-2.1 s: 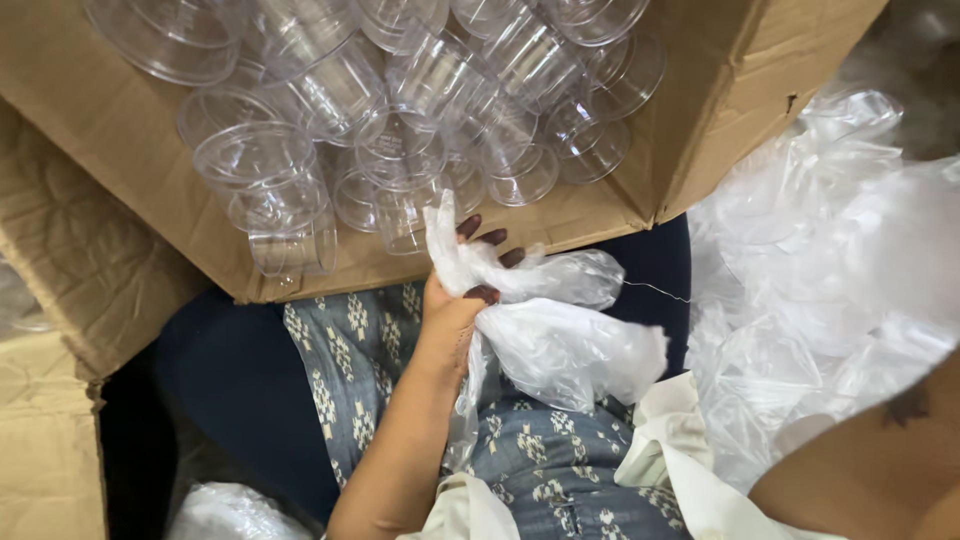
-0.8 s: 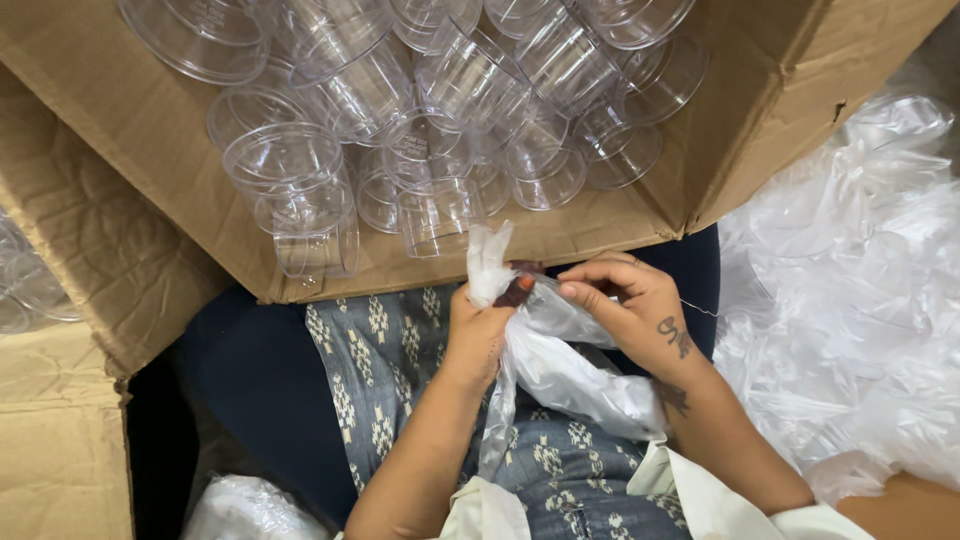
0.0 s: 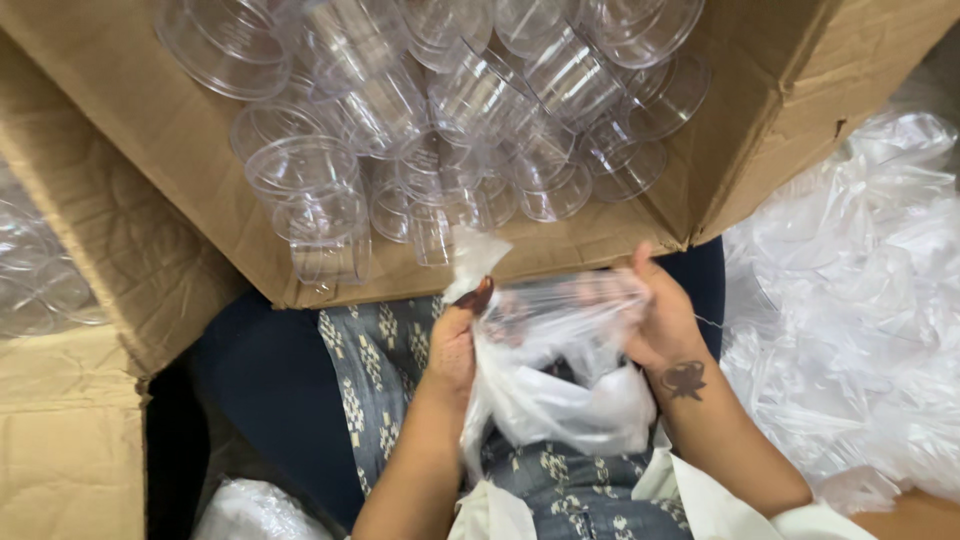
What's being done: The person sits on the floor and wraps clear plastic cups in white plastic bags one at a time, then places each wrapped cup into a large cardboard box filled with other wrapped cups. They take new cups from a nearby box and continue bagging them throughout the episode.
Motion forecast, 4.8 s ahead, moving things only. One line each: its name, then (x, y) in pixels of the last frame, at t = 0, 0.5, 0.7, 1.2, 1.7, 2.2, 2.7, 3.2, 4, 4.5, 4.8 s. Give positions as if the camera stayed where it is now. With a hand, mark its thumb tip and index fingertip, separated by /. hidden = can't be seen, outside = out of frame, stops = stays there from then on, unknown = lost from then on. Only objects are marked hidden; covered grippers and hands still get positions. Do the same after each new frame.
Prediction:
bunch of white plastic bags: (540, 397) (509, 347) (506, 360) (524, 364) (535, 364) (515, 360) (523, 365) (526, 367) (501, 326) (505, 346) (517, 349)
thin plastic bag: (567, 312) (495, 271) (533, 285) (669, 247) hidden hidden hidden hidden hidden hidden hidden
clear plastic cup: (449, 229) (469, 244) (515, 273) (665, 270) hidden hidden hidden hidden hidden hidden hidden
thin plastic bag: hidden hidden hidden (549, 301) (605, 308) (522, 254) (530, 321) (525, 318) (451, 222) (477, 253) (516, 272)
clear plastic cup: (382, 111) (382, 111) (382, 111) (382, 111) (382, 111) (382, 111) (382, 111) (382, 111) (382, 111) (477, 245) (521, 268)
left hand: (479, 298)/(493, 284) (432, 276)/(421, 248) (458, 290)/(453, 252) (503, 301)/(483, 245) (501, 296)/(495, 252) (487, 282)/(475, 261) (508, 295)/(498, 282) (501, 290)/(501, 290) (409, 236)/(404, 226) (428, 251)/(430, 211) (457, 254)/(455, 227)
right hand: (635, 251)/(637, 296) (501, 228)/(492, 204) (552, 230)/(541, 231) (765, 202)/(752, 212) (941, 247)/(949, 233) (548, 276)/(541, 282) (532, 284)/(529, 262) (530, 283)/(528, 282) (469, 189)/(479, 145) (507, 215)/(521, 194) (560, 234)/(546, 217)

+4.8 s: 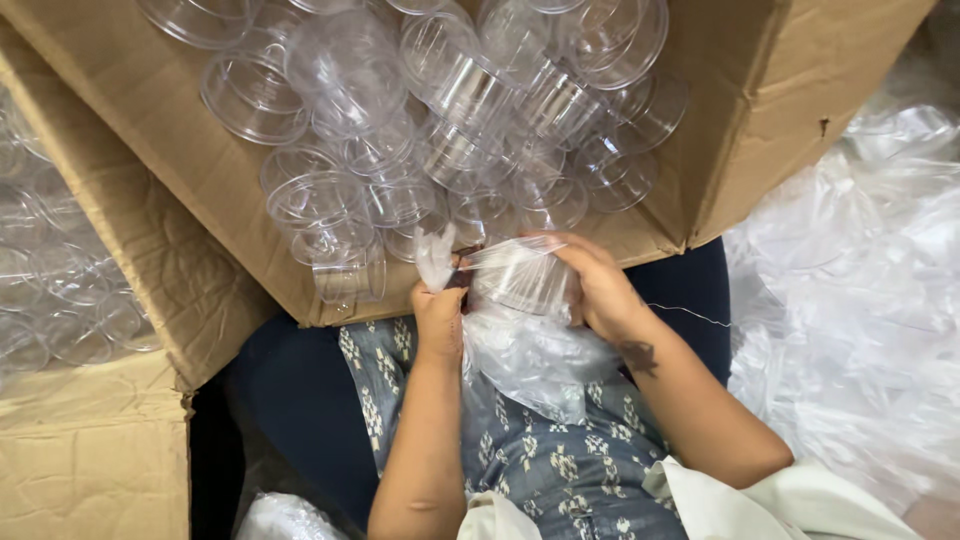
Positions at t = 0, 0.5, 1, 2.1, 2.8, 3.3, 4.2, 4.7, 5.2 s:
bunch of white plastic bags: (528, 360) (532, 362) (542, 364) (537, 320) (601, 274) (553, 295) (564, 313) (518, 308) (500, 352)
thin plastic bag: (522, 285) (735, 224) outside hidden hidden hidden hidden hidden hidden
clear plastic cup: (525, 280) (707, 260) hidden hidden hidden hidden hidden hidden hidden
left hand: (466, 271)/(463, 246) (499, 289)/(483, 242) (498, 309)/(493, 239) (467, 270)/(470, 251) (506, 298)/(487, 277) (546, 297)/(528, 278) (548, 307)/(540, 277) (490, 278)/(486, 251) (488, 284)/(510, 255)
right hand: (560, 246)/(547, 232) (833, 181)/(843, 163) (920, 183)/(951, 175) (546, 297)/(546, 268) (597, 273)/(595, 259) (578, 304)/(558, 279) (594, 284)/(569, 290) (517, 378)/(502, 369) (506, 400)/(495, 409)

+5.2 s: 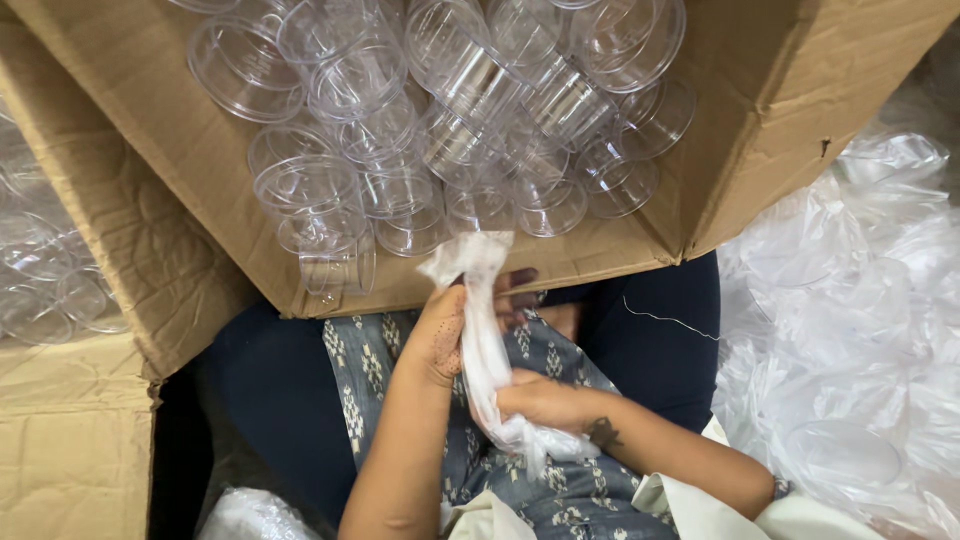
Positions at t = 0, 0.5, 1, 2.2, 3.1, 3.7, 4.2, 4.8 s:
bunch of white plastic bags: (487, 353) (515, 375) (517, 385) (509, 381) (534, 399) (523, 377) (525, 375) (518, 385)
thin plastic bag: hidden hidden (516, 304) (530, 306) (549, 338) (741, 284) hidden hidden
clear plastic cup: hidden hidden hidden (530, 306) (548, 346) (680, 303) hidden hidden
left hand: (481, 283)/(504, 254) (495, 288)/(476, 255) (490, 292)/(484, 261) (497, 268)/(499, 246) (510, 323)/(503, 293) (496, 322)/(502, 278) (510, 310)/(493, 286) (492, 315)/(481, 280)
right hand: (490, 401)/(479, 410) (515, 303)/(511, 273) (547, 268)/(538, 287) (563, 254)/(555, 245) (571, 291)/(565, 286) (914, 268)/(877, 280) (804, 252)/(850, 248) (533, 317)/(532, 276)

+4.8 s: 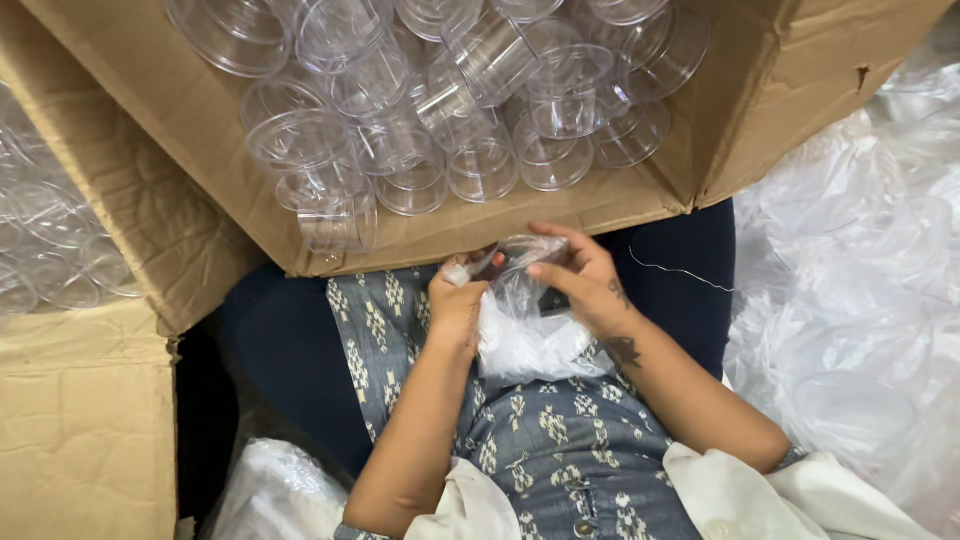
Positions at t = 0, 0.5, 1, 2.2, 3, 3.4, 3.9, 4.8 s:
bunch of white plastic bags: (525, 342) (520, 340) (521, 347) (536, 345) (556, 324) (546, 332) (538, 302) (511, 281)
thin plastic bag: (525, 270) (517, 284) (513, 287) (546, 270) (586, 248) (606, 266) hidden hidden
clear plastic cup: hidden hidden hidden hidden (585, 225) (600, 297) hidden hidden
left hand: (498, 273)/(486, 239) (488, 270)/(480, 241) (487, 270)/(492, 255) (498, 262)/(503, 253) (553, 189)/(555, 170) (545, 231)/(542, 183) (515, 245)/(508, 159) (485, 254)/(491, 232)
right hand: (538, 274)/(537, 232) (519, 282)/(517, 259) (528, 258)/(526, 275) (614, 211)/(602, 249) (640, 186)/(635, 183) (674, 183)/(658, 183) unknown

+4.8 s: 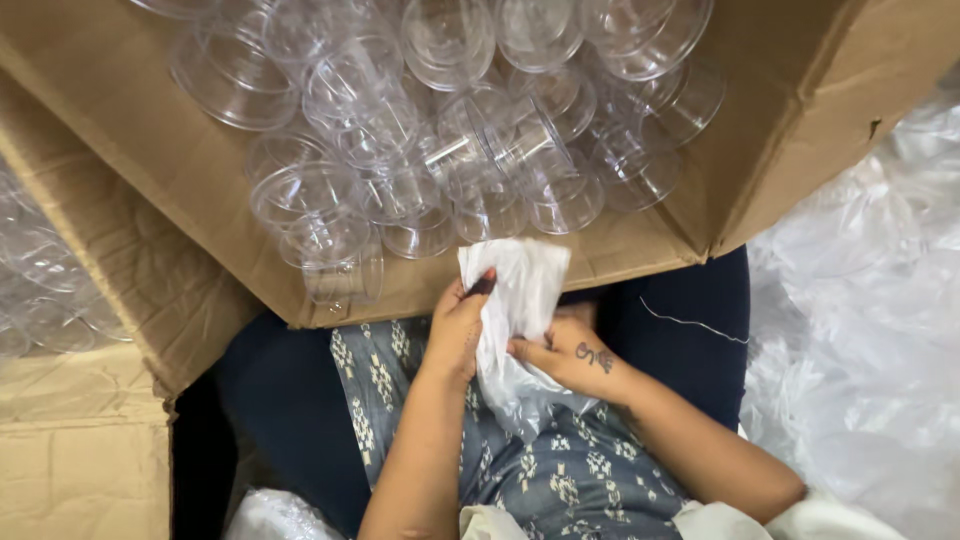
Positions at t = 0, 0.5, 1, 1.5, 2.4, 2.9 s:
bunch of white plastic bags: (518, 322) (527, 345) (521, 358) (523, 366) stops
left hand: (490, 294)/(497, 271) (507, 292)/(503, 268) (521, 293)/(506, 279) (516, 290)/(513, 274) (527, 294)/(527, 299) (509, 288)/(510, 304)
right hand: (511, 347)/(513, 347) (557, 285)/(550, 278) (556, 289)/(544, 298) (552, 295)/(554, 303) (551, 297)/(547, 297) (545, 309)/(542, 307)

